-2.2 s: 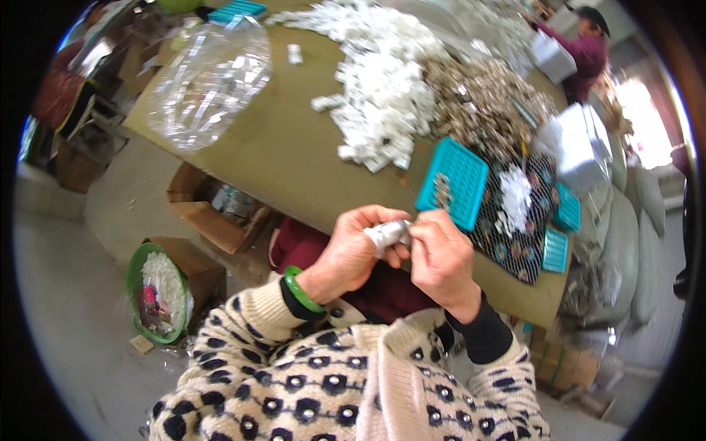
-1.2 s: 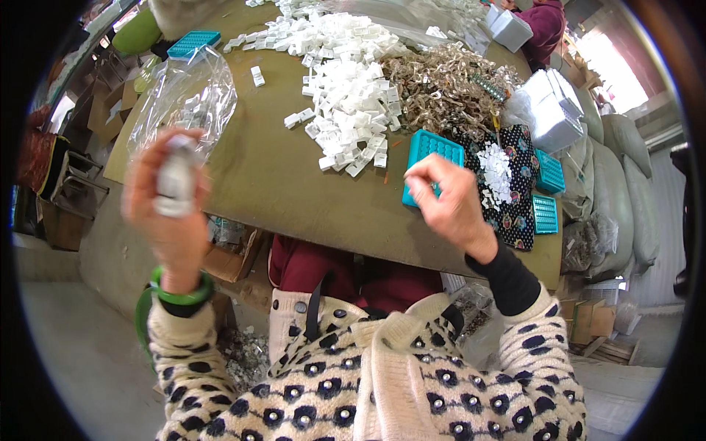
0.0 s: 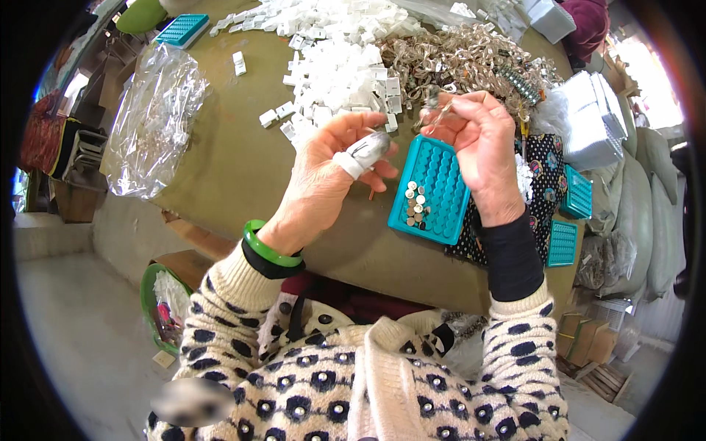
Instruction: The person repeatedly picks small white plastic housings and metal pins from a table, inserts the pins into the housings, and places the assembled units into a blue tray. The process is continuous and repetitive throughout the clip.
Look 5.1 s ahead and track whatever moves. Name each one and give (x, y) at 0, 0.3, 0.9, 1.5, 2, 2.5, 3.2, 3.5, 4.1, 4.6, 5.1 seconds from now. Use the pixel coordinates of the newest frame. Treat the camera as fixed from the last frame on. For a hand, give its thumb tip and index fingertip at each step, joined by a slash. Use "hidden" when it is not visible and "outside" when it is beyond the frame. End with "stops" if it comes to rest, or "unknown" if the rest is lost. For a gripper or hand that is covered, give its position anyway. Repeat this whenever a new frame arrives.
white hinged plastic housing: (238, 63) (238, 63) (238, 63) (238, 63) (238, 63) (264, 44) (290, 108) (298, 150) (368, 251) (363, 207) (367, 211)
coiled wire with metal contact: (436, 108) (406, 154) (372, 175) (358, 204) (348, 234) (398, 230) (371, 270) (379, 218) (369, 207) (370, 225) (387, 275)
left hand: (378, 142)/(384, 125) (383, 145)/(389, 124) (350, 176)/(355, 150) (327, 200)/(342, 201) (307, 224)/(330, 236) (262, 48)/(256, 36) (287, 106)/(293, 91) (299, 162)/(298, 129) (344, 240)/(370, 233) (345, 231)/(356, 199) (352, 237)/(355, 205)
right hand: (464, 95)/(461, 94) (429, 136)/(429, 133) (377, 182)/(380, 175) (371, 207)/(369, 207) (366, 235)/(362, 226) (401, 218)/(397, 209) (374, 248)/(371, 242) (385, 195)/(383, 187) (379, 216)/(383, 209) (378, 231)/(380, 225) (381, 232)/(382, 230)

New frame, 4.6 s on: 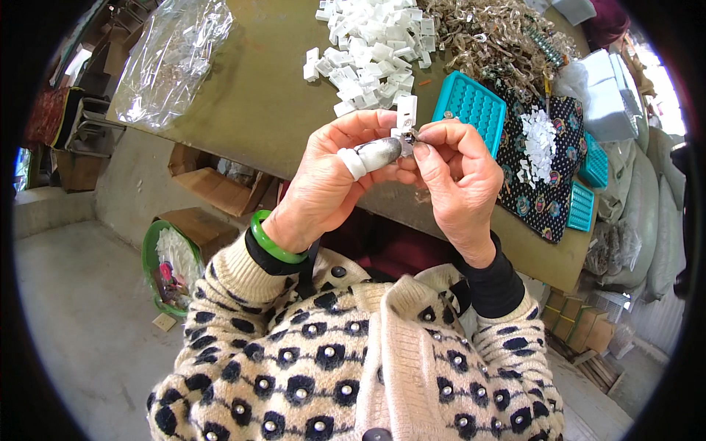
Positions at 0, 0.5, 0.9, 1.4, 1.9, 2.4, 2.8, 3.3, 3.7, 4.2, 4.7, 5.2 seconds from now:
white hinged plastic housing: (405, 121) (408, 126) (396, 120) (378, 122) (383, 119) (409, 138) (408, 138) (413, 125) (422, 136) (415, 146) (426, 123) (427, 122)
coiled wire with metal contact: (411, 141) (426, 200) (408, 159) (425, 176) (407, 160) (395, 194) (399, 196) (395, 186) (393, 197) (404, 207) (415, 187) (419, 186)
small button battery: hidden hidden hidden hidden hidden hidden hidden (440, 128) (418, 145) hidden hidden hidden
left hand: (384, 144)/(396, 115) (392, 152)/(395, 121) (393, 150)/(386, 123) (365, 133)/(378, 122) (379, 139)/(380, 115) (393, 151)/(402, 135) (398, 154)/(405, 140) (409, 147)/(410, 123) (416, 160)/(419, 138) (409, 159)/(411, 150) (404, 131)/(420, 120) (407, 132)/(421, 117)
right hand: (419, 148)/(422, 141) (421, 152)/(423, 149) (413, 157)/(408, 146) (402, 145)/(406, 144) (411, 151)/(414, 139) (456, 120)/(461, 118) (452, 122)/(450, 116) (447, 132)/(450, 128) (431, 159)/(425, 140) (438, 162)/(437, 137) (448, 128)/(448, 120) (444, 121)/(450, 117)

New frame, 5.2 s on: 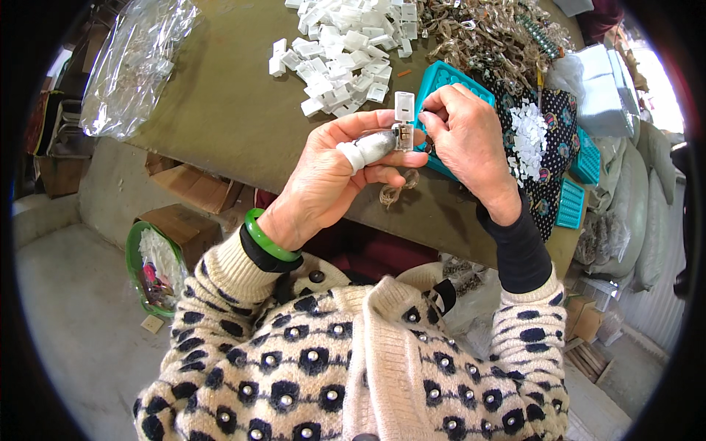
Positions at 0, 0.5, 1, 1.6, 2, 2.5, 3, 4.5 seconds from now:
white hinged plastic housing: (404, 121) (399, 119) (396, 118) (407, 127) (409, 136) (399, 150) (394, 166) (397, 168)
coiled wire with metal contact: (396, 190) (384, 188) (377, 192) hidden hidden hidden hidden hidden
small button battery: hidden (420, 104) (406, 127) (406, 138) hidden hidden hidden hidden
left hand: (382, 132)/(399, 113) (377, 131)/(393, 113) (372, 129)/(389, 117) (383, 145)/(397, 125) (393, 158)/(400, 141) (368, 165)/(387, 140) (363, 162)/(373, 148) (382, 159)/(395, 154)
right hand: (426, 115)/(432, 111) (430, 109)/(426, 102) (413, 129)/(416, 123) (411, 145)/(416, 127) (416, 147)/(415, 100) (416, 141)/(417, 122) (382, 178)/(383, 153) (376, 182)/(405, 148)

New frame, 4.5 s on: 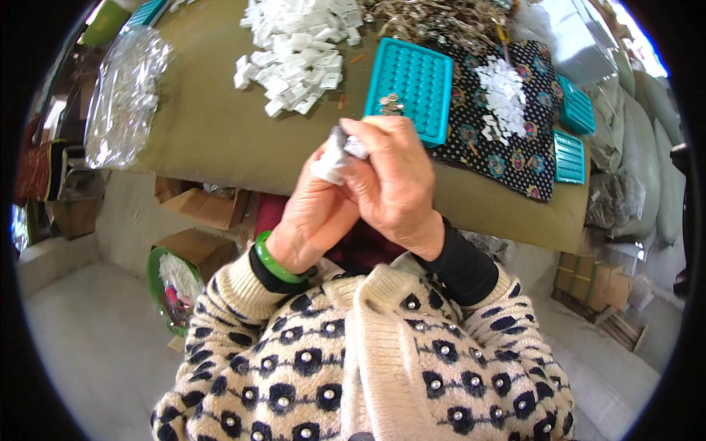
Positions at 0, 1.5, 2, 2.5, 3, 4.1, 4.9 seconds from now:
white hinged plastic housing: (355, 147) (365, 147) (372, 151) (365, 152) (357, 154) (326, 150) (322, 136)
coiled wire with metal contact: hidden hidden hidden hidden hidden (433, 10) (407, 41)
small white plastic tab: hidden (392, 136) (385, 145) (375, 143) (363, 147) hidden hidden
left hand: (340, 142)/(356, 136) (342, 140)/(362, 127) (350, 142)/(366, 129) (341, 144)/(358, 131) (337, 146)/(349, 132) (339, 138)/(347, 127) (338, 126)/(348, 104)
right hand: (334, 163)/(351, 124) (399, 139)/(396, 131) (388, 148)/(389, 143) (381, 149)/(381, 140) (374, 149)/(371, 145) outside (399, 9)/(408, 18)

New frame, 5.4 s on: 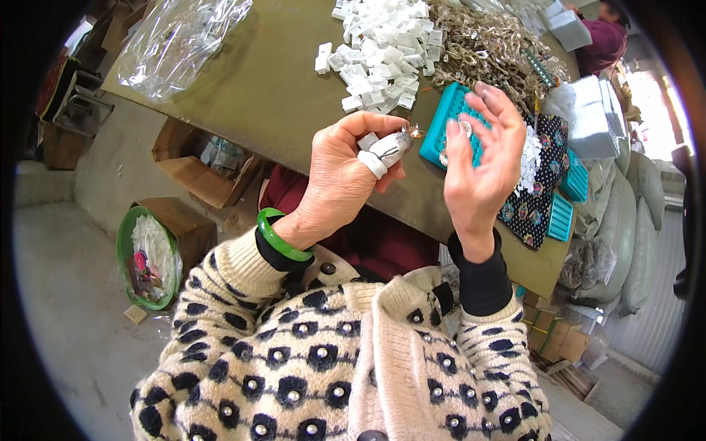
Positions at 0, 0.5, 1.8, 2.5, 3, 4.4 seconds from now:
white hinged plastic housing: (368, 142) (378, 168) hidden hidden hidden hidden
coiled wire with metal contact: (415, 130) (407, 146) (387, 159) (369, 113) (415, 140) (405, 134)
left hand: (406, 140)/(405, 128) (383, 137)/(394, 136) (332, 79)/(335, 66) (362, 110)/(372, 97) (354, 107)/(353, 90) (371, 128)/(383, 108)
right hand: (452, 117)/(471, 96) (415, 152)/(419, 149) (396, 168)/(397, 160) (380, 119)/(378, 115) (426, 142)/(421, 139) (412, 141)/(412, 136)

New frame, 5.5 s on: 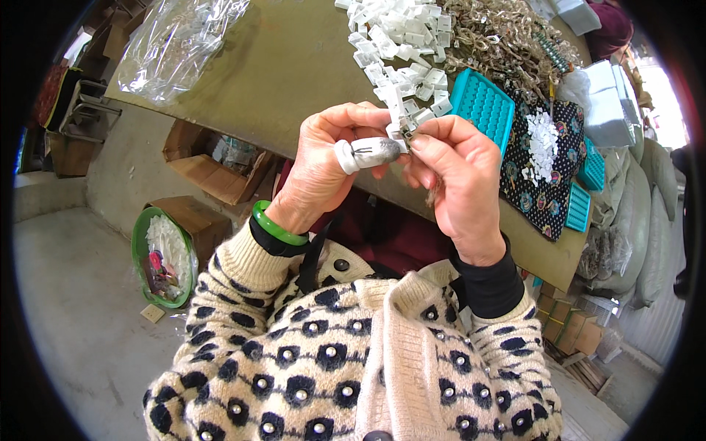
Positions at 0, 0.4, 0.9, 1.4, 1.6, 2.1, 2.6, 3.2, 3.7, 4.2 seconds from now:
coiled wire with metal contact: (409, 135) (409, 129) (412, 130) (417, 138) (410, 127) (402, 128) (406, 137) (432, 187) (423, 158) (404, 139)
white hinged plastic housing: (397, 121) (398, 117) (402, 117) (399, 118) (401, 118) (398, 119) (400, 109) (369, 98) (372, 103) (391, 109)
left hand: (381, 140)/(385, 116) (391, 142)/(390, 114) (395, 141)/(392, 114) (389, 139)/(389, 114) (391, 140)/(388, 113) (393, 144)/(387, 116) (395, 138)/(390, 120) (362, 114)/(364, 99) (368, 116)/(367, 101) (389, 129)/(376, 108)
right hand: (417, 140)/(414, 140) (421, 133)/(417, 129) (420, 132)/(418, 128) (425, 128)/(417, 131) (420, 129)/(410, 126) (411, 141)/(410, 132) (417, 145)/(411, 138) (436, 151)/(446, 150) (418, 161)/(422, 152) (409, 139)/(408, 143)

